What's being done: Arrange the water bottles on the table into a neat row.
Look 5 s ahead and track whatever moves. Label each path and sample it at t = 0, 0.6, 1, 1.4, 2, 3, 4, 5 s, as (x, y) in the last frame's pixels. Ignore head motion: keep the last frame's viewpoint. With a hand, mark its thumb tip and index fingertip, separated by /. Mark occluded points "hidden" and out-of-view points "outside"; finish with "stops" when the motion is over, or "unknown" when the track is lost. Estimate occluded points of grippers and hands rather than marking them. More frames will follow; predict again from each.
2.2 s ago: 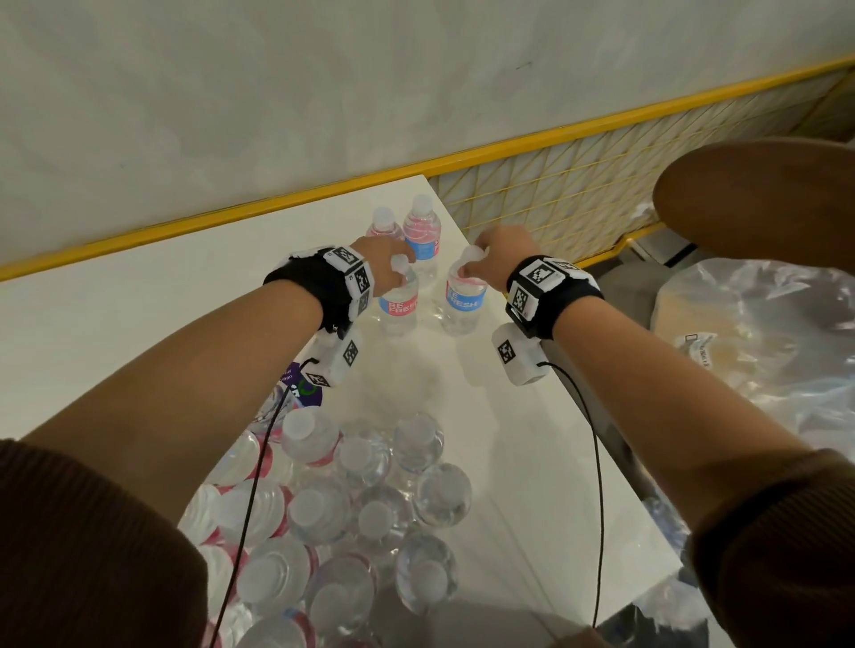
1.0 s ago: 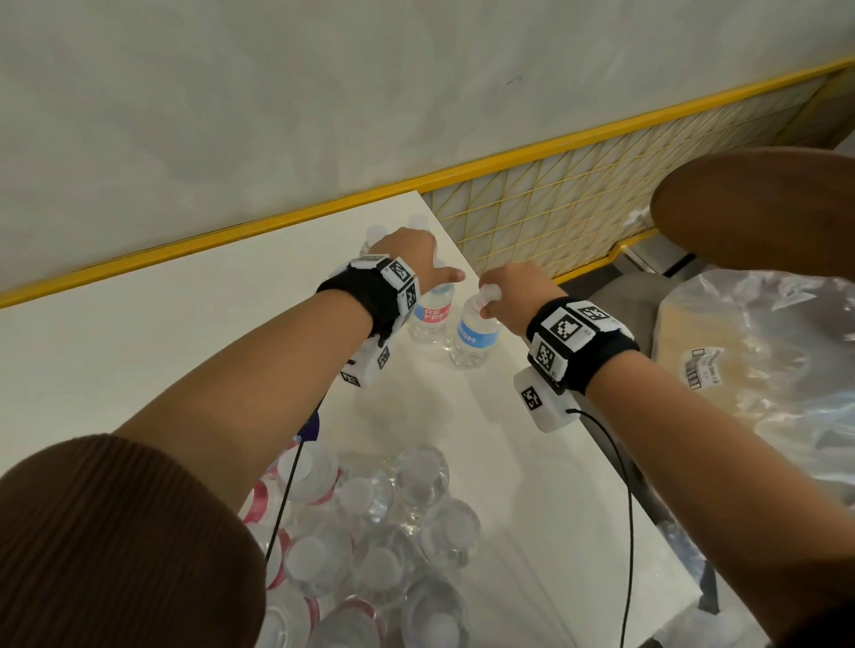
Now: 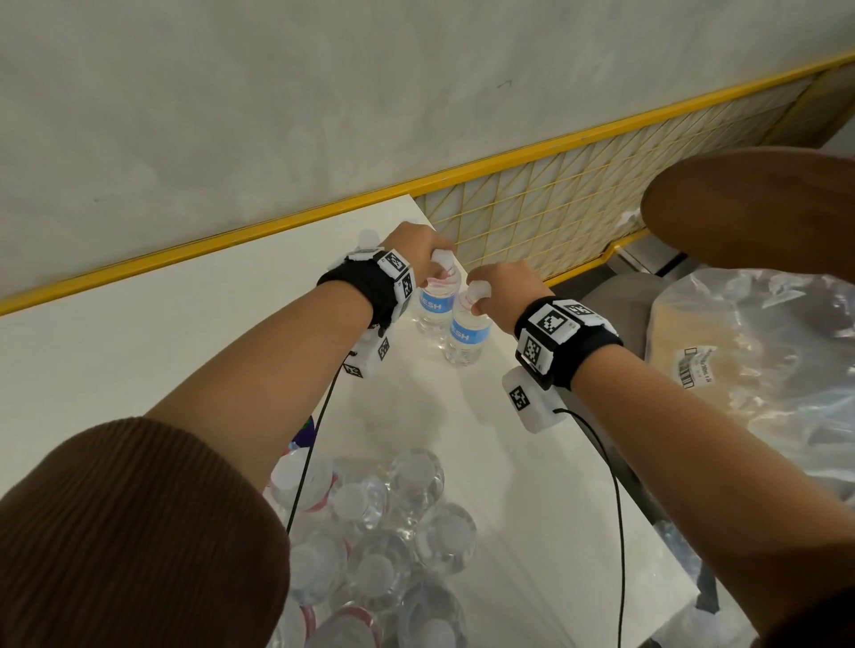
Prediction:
small water bottle with pink and blue label: (436, 294) (435, 294) (432, 294) (428, 291) (420, 313) (430, 291) stops
small water bottle with pink and blue label: (445, 537) (445, 537) (445, 537) (445, 537) (445, 537) (525, 502) (510, 431) (473, 365)
small water bottle with pink and blue label: (414, 481) (414, 481) (414, 481) (414, 481) (414, 481) (444, 466) (409, 448) (404, 452)
left hand: (443, 269)/(447, 257) (449, 265)/(453, 243) (445, 261)/(454, 245) (441, 257)/(450, 247) (444, 293)/(452, 273) (453, 469)/(469, 428) (406, 443)/(435, 414) (403, 438)/(435, 411)
right hand: (474, 305)/(472, 288) (461, 322)/(472, 289) (458, 315)/(469, 299) (458, 316)/(463, 293) (468, 377)/(475, 353) (550, 494)/(533, 469) (527, 413)/(503, 383) (454, 287)/(473, 258)

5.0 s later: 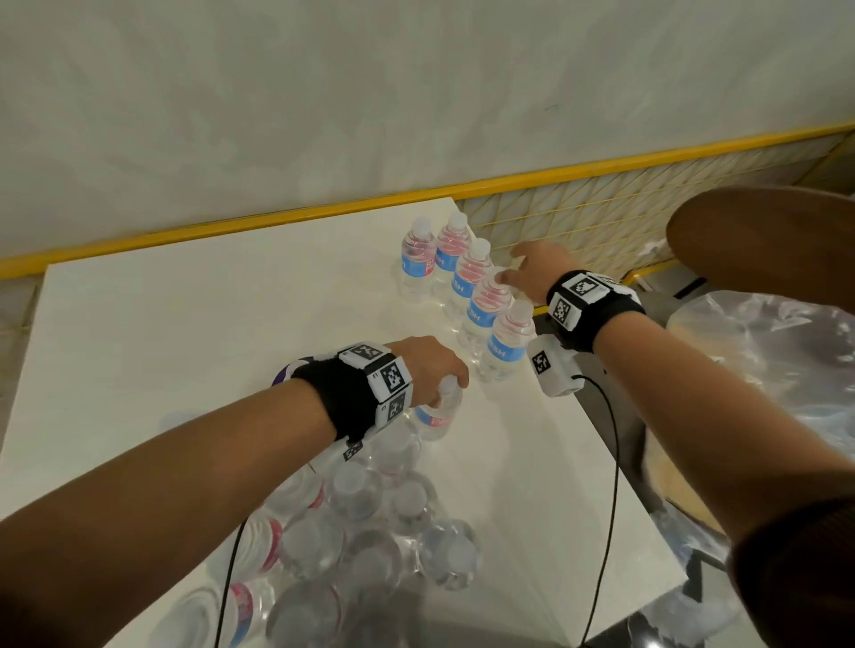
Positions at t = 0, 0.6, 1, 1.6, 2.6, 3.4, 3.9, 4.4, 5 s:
small water bottle with pink and blue label: (436, 409) (436, 406) (438, 408) (442, 406) (539, 394) (533, 385) (531, 376) (535, 388) (536, 387)
left hand: (440, 392)/(468, 376) (442, 390)/(469, 372) (441, 394)/(468, 376) (467, 375)/(459, 332) (407, 443)/(422, 418) (407, 446)/(423, 421) stops
right hand: (495, 272)/(513, 251) (491, 285)/(514, 263) (510, 317)/(516, 292) (437, 415)/(443, 358) (547, 390)/(552, 347) (531, 377)/(550, 356) (532, 371)/(548, 346) (531, 365)/(562, 366) (543, 358)/(561, 355)

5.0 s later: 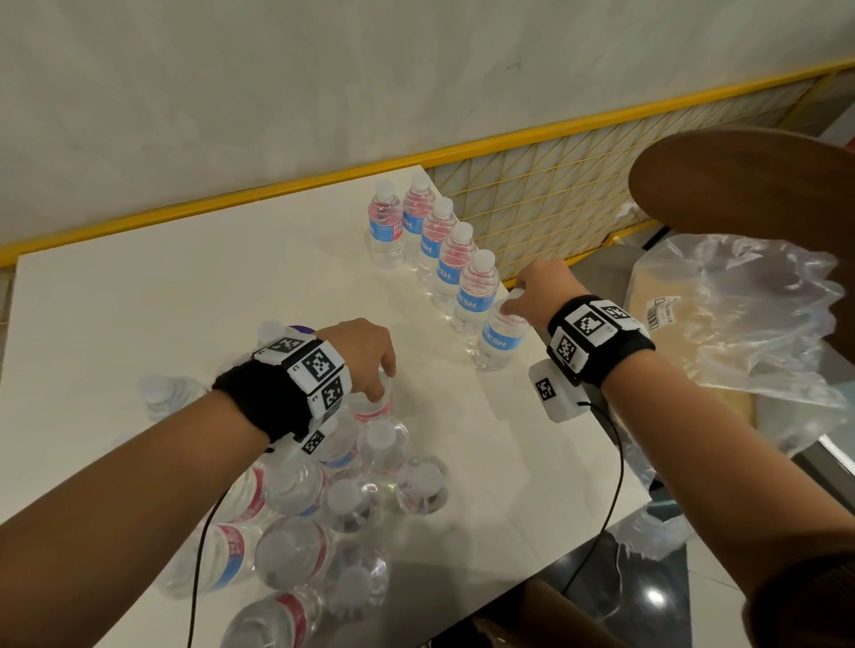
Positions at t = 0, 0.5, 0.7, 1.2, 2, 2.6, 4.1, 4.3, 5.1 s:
small water bottle with pink and blue label: (501, 333) (497, 330) (503, 323) (507, 326) (500, 334) (500, 330) (505, 307) (505, 307) hidden
small water bottle with pink and blue label: (371, 397) (386, 394) (447, 371) (527, 375) (531, 365) (524, 362) (500, 354) stops
small water bottle with pink and blue label: (382, 444) (382, 444) (382, 444) (382, 444) (382, 444) (382, 444) (399, 353) (397, 298) (383, 256)
small water bottle with pink and blue label: (421, 485) (421, 485) (421, 485) (421, 485) (421, 485) (421, 485) (438, 386) (433, 339) (426, 288)
left hand: (378, 396)/(393, 372) (394, 383)/(405, 355) (462, 362)/(465, 321) (531, 307)/(544, 282) (522, 300)/(532, 298) (525, 300)/(534, 298) (403, 328)/(395, 318) (403, 275)/(397, 259) (389, 236)/(390, 224)
right hand: (506, 305)/(524, 301) (504, 290)/(529, 276) (471, 404)/(475, 347) (512, 395)/(538, 359) (551, 348)/(539, 324) (545, 344)/(531, 322) (448, 371)/(465, 376) (435, 316)/(446, 312) (422, 258)/(428, 241)

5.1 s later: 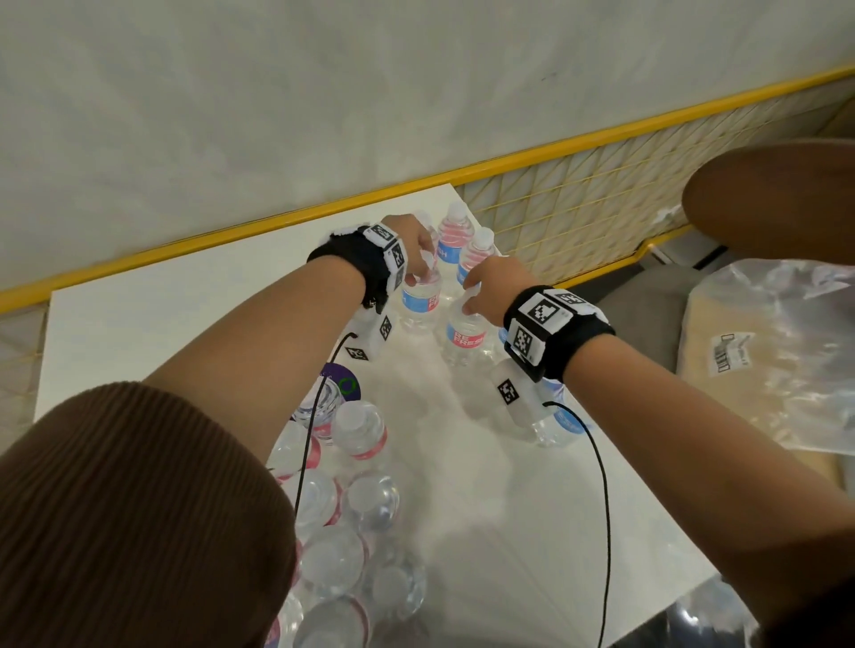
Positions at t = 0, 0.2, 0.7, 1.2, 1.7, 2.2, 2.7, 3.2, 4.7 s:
small water bottle with pink and blue label: (419, 293) (420, 291) (417, 295) (415, 295) (422, 295) (429, 290) (432, 285) stops
small water bottle with pink and blue label: (466, 327) (469, 326) (464, 328) (462, 331) (461, 327) (461, 322) (452, 314) (456, 314) (464, 345)
left hand: (427, 274)/(427, 258) (434, 273)/(430, 252) (438, 270)/(430, 248) (437, 269)/(428, 250) (440, 276)/(433, 249) (444, 269)/(445, 246) (453, 261)/(453, 243) (456, 266)/(454, 240) (370, 419)/(373, 419)
right hand: (464, 300)/(469, 278) (472, 299)/(470, 277) (472, 299)/(482, 279) (481, 302)/(471, 287) (468, 297)/(479, 273) (481, 295)/(474, 276) (466, 287)/(465, 268) (472, 292)/(474, 273) (376, 508)/(386, 490)

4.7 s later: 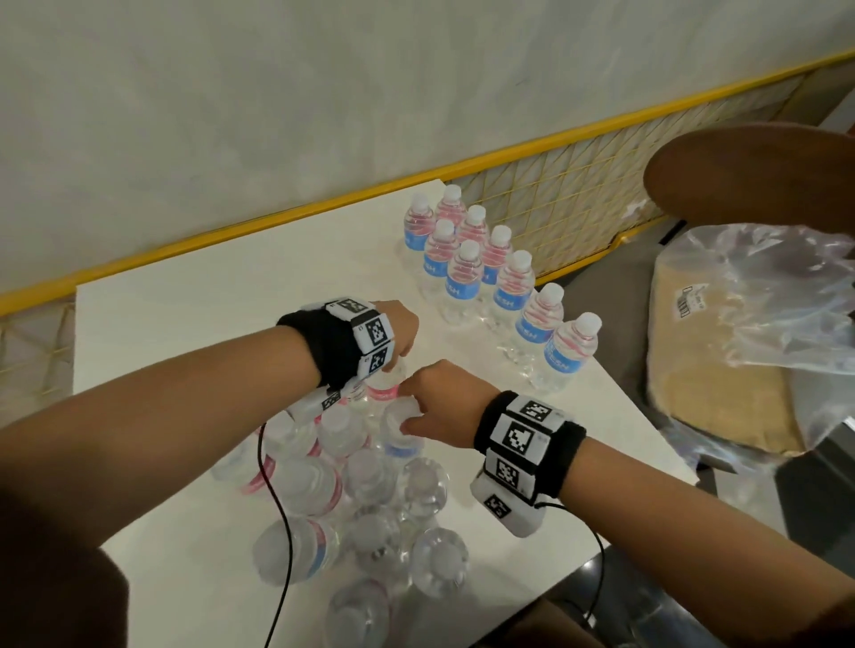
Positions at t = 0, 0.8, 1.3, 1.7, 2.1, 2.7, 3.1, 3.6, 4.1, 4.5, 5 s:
small water bottle with pink and blue label: (383, 382) (475, 332) (473, 324) (470, 321) (475, 310) (478, 309) (479, 305) (485, 292) stops
small water bottle with pink and blue label: (401, 428) (505, 359) (511, 355) (511, 355) (509, 348) (502, 338) (502, 332) stops
small water bottle with pink and blue label: (369, 477) (369, 477) (369, 477) (369, 477) (369, 477) (369, 477) (369, 477) (369, 477) (375, 478) (483, 420) (526, 381)
small water bottle with pink and blue label: (422, 486) (422, 486) (422, 486) (422, 486) (422, 486) (422, 486) (422, 486) (422, 486) (439, 481) (539, 418) (575, 402)
left hand: (391, 362)/(395, 359) (478, 314)/(490, 292) (483, 307)/(482, 286) (481, 303)/(485, 281) (489, 287)/(487, 263) (491, 283)/(489, 269) (493, 278)/(490, 268) (448, 371)/(444, 360) (382, 463)/(396, 445) (494, 398)/(499, 385) (543, 358)/(544, 339)
right hand: (405, 424)/(411, 413) (515, 337)/(517, 332) (519, 329)/(516, 319) (523, 329)/(511, 314) (555, 330)/(551, 299) (497, 332)/(509, 308) (501, 325)/(513, 303) (453, 425)/(454, 407) (455, 472)/(435, 449) (551, 409)/(547, 385) (588, 384)/(592, 368)

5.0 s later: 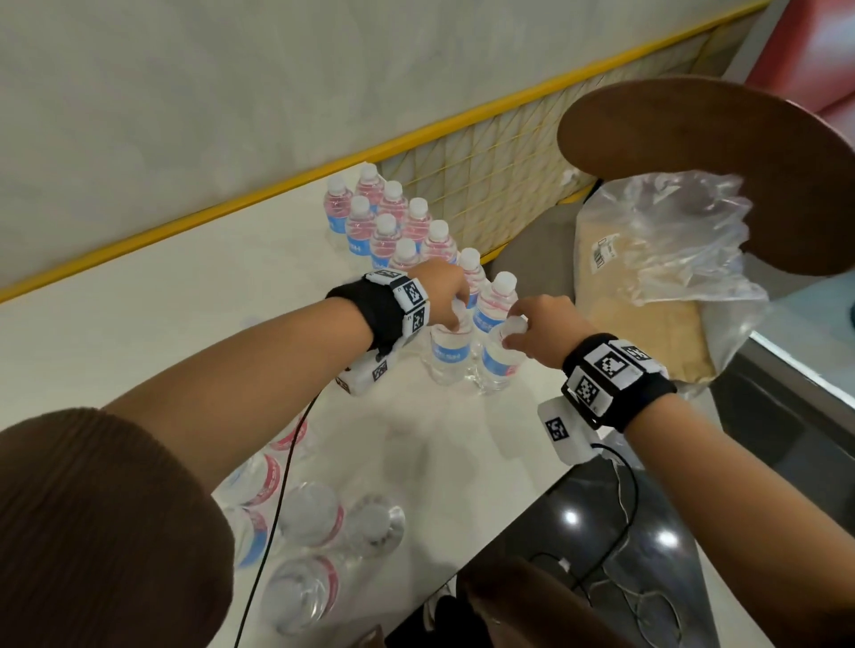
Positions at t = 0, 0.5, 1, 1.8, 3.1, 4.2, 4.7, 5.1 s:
small water bottle with pink and blue label: (450, 345) (459, 340) (455, 335) (463, 306) hidden hidden hidden hidden
small water bottle with pink and blue label: (500, 358) (504, 363) (504, 364) (469, 392) hidden (425, 318) stops
small water bottle with pink and blue label: (310, 514) (310, 514) (310, 514) (310, 514) (295, 267) (302, 234) (301, 225) (305, 226)
small water bottle with pink and blue label: (373, 525) (373, 525) (373, 525) (373, 525) (353, 313) (349, 261) (348, 259) (332, 252)
left hand: (461, 320)/(463, 302) (466, 316)/(480, 301) (457, 308)/(476, 301) (473, 399)/(486, 341) (296, 250)/(296, 236) (311, 217)/(315, 204) (300, 203)/(315, 198) (306, 213)/(320, 199)
right hand: (505, 339)/(509, 323) (500, 339)/(527, 332) (498, 340)/(526, 332) (464, 363)/(489, 374) (351, 289)/(340, 277) (338, 232)/(343, 217) (342, 235)/(351, 224) (330, 214)/(337, 212)

